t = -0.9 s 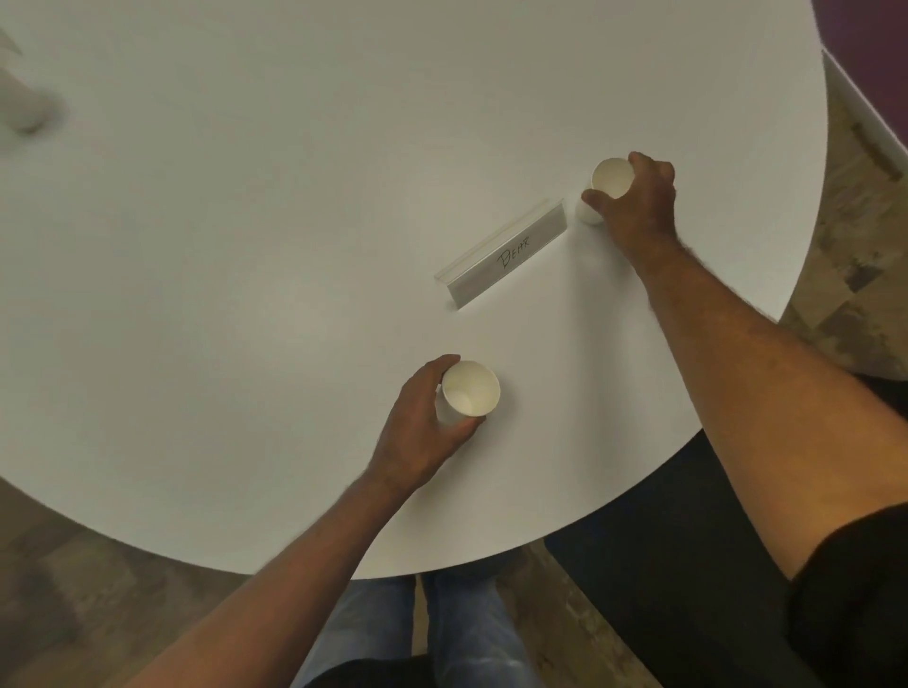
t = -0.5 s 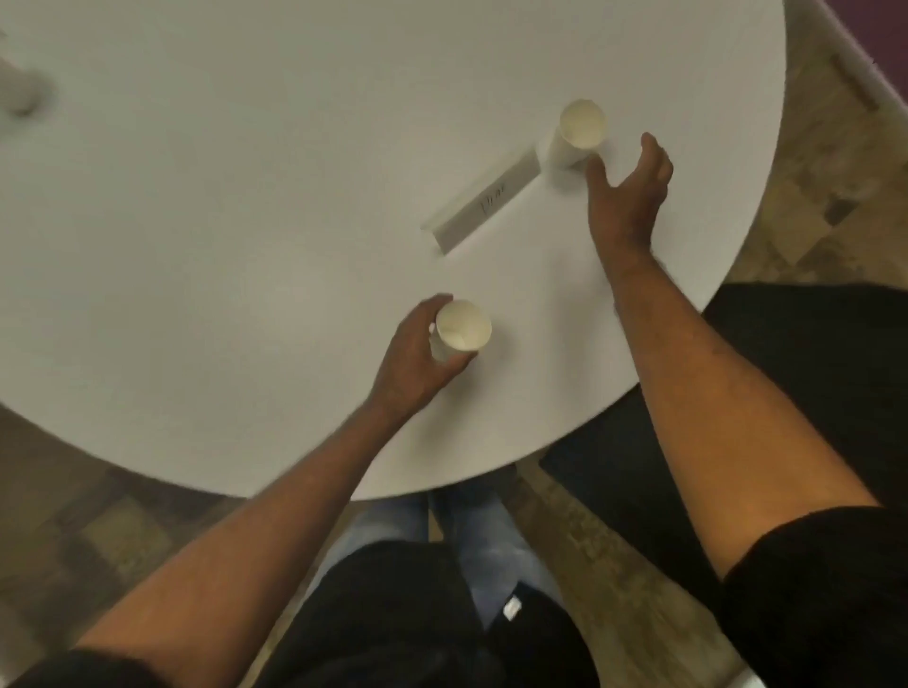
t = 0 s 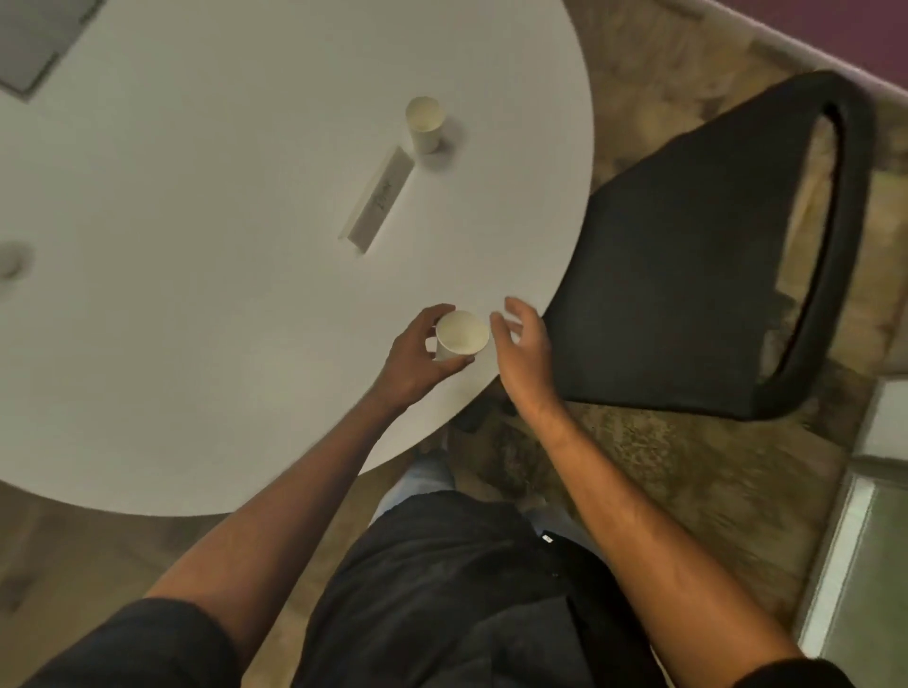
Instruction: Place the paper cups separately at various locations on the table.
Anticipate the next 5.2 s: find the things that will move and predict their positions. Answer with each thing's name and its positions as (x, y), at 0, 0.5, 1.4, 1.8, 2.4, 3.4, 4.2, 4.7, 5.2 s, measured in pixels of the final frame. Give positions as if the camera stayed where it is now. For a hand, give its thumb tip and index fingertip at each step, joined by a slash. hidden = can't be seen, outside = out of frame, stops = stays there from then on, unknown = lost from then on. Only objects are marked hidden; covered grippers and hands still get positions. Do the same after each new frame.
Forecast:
white paper cup: (461, 336) (646, 515) outside outside outside outside outside outside outside
left hand: (474, 358)/(453, 312) (658, 546)/(643, 485) outside outside outside outside outside outside outside
right hand: (495, 313)/(503, 299) (646, 534)/(659, 492) outside outside outside outside outside outside outside

